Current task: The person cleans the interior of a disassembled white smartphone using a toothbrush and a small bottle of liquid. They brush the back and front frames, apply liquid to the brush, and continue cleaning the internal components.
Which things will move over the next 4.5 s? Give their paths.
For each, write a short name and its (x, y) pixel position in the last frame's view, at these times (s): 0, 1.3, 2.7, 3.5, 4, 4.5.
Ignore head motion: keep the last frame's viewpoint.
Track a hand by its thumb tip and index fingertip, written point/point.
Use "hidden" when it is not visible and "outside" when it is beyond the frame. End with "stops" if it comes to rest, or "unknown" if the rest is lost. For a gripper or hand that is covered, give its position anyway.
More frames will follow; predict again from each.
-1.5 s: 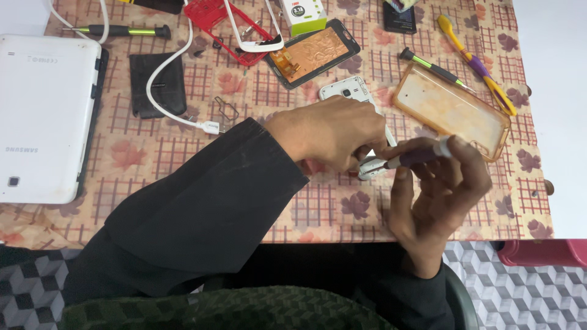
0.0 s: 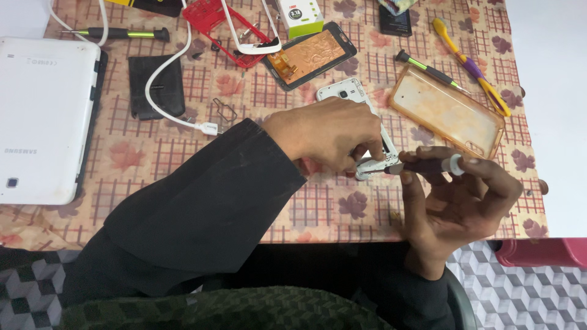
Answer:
white smartphone without back cover: (358, 126) (356, 124) (377, 61) (378, 79) (421, 39) (437, 37)
purple screwdriver with white cap: (420, 166) (417, 141) (448, 113) (450, 116) (470, 106) (474, 106)
left hand: (347, 170)/(372, 167) (348, 180)/(381, 150) (374, 101)/(363, 103) (353, 106)/(351, 110) (370, 103)/(369, 89) (382, 109)/(390, 78)
right hand: (407, 170)/(463, 169) (412, 148)/(426, 109) (412, 105)/(426, 93) (416, 106)/(428, 101) (425, 97)/(441, 82) (430, 97)/(447, 79)

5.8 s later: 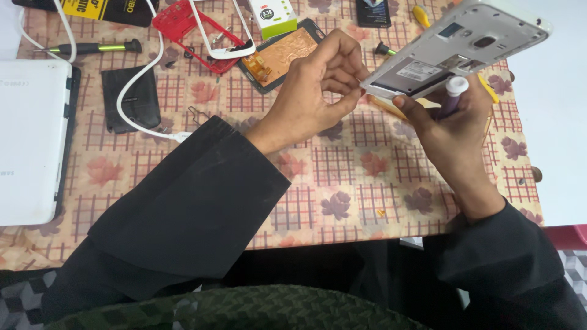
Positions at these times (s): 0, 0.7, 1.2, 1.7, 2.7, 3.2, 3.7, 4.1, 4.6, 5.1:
white smartphone without back cover: (454, 52) (413, 90) (373, 111) (367, 113) (371, 127) (401, 70) (422, 44) (366, 64) (357, 71) (366, 70)
purple screwdriver with white cap: (449, 105) (421, 125) (388, 136) (381, 140) (404, 123) (415, 114) (442, 100) (418, 107) (383, 152) (368, 164)
left hand: (361, 93)/(355, 66) (352, 86)/(345, 66) (343, 91)/(333, 48) (343, 95)/(331, 54) (327, 68)/(332, 58) (337, 78)/(350, 72) (360, 87)/(375, 65) (362, 94)/(367, 78) (358, 104)/(360, 76) (361, 109)/(367, 71)
right hand: (399, 95)/(421, 75) (383, 107)/(402, 83) (371, 133)/(387, 100) (364, 149)/(380, 102) (362, 132)/(367, 97) (385, 103)/(391, 89) (400, 92)/(406, 87) (381, 111)/(389, 65) (366, 161)/(359, 122) (354, 167)/(358, 130)

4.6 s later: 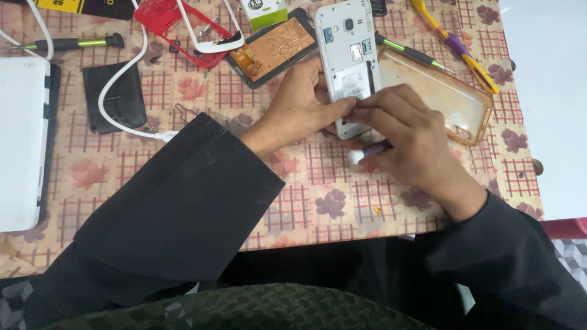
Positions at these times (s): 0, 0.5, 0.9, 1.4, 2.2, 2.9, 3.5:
white smartphone without back cover: (349, 66) (359, 66) (363, 59) (351, 68) (358, 78) stops
purple screwdriver with white cap: (378, 148) (362, 161) (364, 155) (450, 131) (427, 114) (428, 115) (395, 111)
left hand: (352, 101)/(354, 71) (355, 105)/(360, 66) (356, 100)/(358, 60) (361, 113)/(344, 42) (346, 128)/(345, 53) (349, 128)/(350, 59) (354, 130)/(351, 53)
right hand: (361, 158)/(353, 118) (348, 164)/(352, 127) (350, 157)/(350, 121) (449, 101)/(401, 109) (406, 112)/(421, 84) (401, 116)/(423, 90) (385, 120)/(431, 79)

